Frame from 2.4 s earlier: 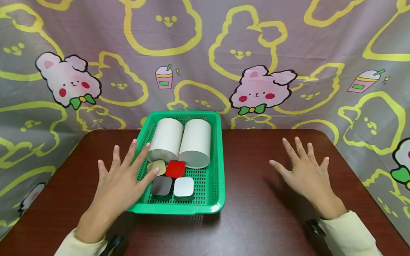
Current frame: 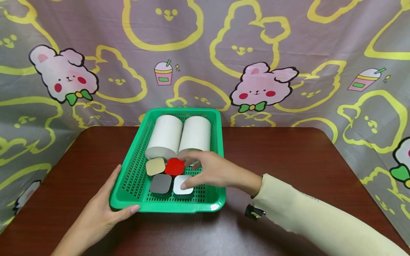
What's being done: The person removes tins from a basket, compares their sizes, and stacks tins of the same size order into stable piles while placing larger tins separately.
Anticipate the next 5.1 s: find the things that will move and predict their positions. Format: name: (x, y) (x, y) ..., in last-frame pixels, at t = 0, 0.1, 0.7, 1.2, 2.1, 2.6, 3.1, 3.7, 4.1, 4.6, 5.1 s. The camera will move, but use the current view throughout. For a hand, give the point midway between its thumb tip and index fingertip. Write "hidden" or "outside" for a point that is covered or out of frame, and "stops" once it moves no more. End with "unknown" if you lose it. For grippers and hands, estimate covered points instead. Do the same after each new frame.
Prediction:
silver square tin: (183, 186) (183, 186) (183, 186) (180, 185) (180, 187) (180, 183) (189, 167) (203, 155) (214, 149) (235, 139) (251, 131)
right hand: (178, 172) (178, 173) (179, 180) (180, 187) (181, 190) (180, 183) (184, 168) (200, 156) (211, 149) (233, 139) (248, 130)

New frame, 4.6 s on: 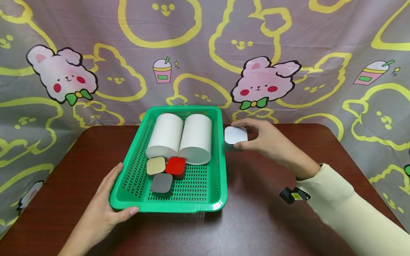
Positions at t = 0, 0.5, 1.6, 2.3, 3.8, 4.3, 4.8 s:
silver square tin: (236, 137) (252, 129) (251, 130) (248, 133) stops
right hand: (233, 137) (249, 128) (251, 128) (248, 132) (250, 126) (239, 123) (218, 129)

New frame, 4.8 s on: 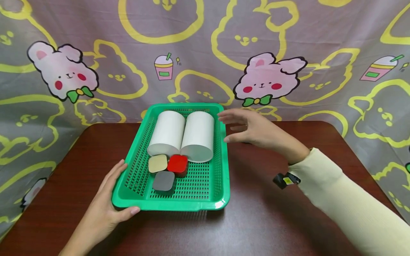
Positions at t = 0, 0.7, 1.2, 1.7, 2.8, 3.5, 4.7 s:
dark gray square tin: (164, 182) (164, 182) (164, 182) (164, 182) (163, 183) (157, 186) (153, 185)
right hand: (221, 128) (178, 138) (161, 144) (146, 157) (150, 172) (152, 180) (151, 185)

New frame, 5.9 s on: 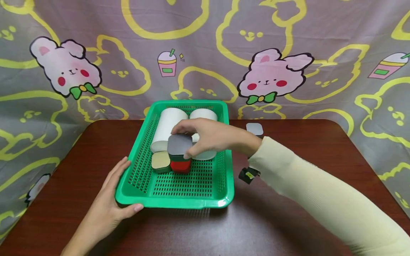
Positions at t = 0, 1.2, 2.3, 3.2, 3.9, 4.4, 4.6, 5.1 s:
dark gray square tin: (180, 147) (251, 114) (256, 120) stops
right hand: (177, 146) (251, 112) (258, 117) (256, 120) (258, 120) (263, 113) (262, 107) (248, 106)

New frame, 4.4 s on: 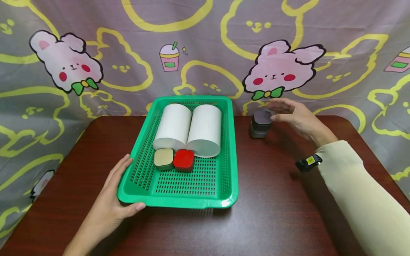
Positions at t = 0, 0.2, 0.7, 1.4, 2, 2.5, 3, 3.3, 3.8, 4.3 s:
right hand: (269, 109) (269, 103) (253, 102) (211, 125) (181, 139) (175, 141) (182, 156) (183, 158) (181, 161) (181, 164)

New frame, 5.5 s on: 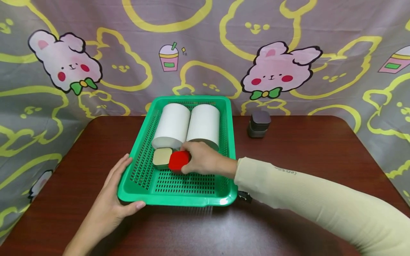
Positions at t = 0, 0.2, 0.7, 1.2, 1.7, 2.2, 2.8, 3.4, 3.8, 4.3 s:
red square tin: (179, 161) (179, 159) (186, 148) (214, 132) (258, 118) (285, 116) (289, 119) (282, 125) (279, 128) (278, 128)
right hand: (181, 162) (180, 160) (186, 147) (216, 129) (260, 113) (290, 112) (292, 115) (286, 122) (283, 125) (283, 125)

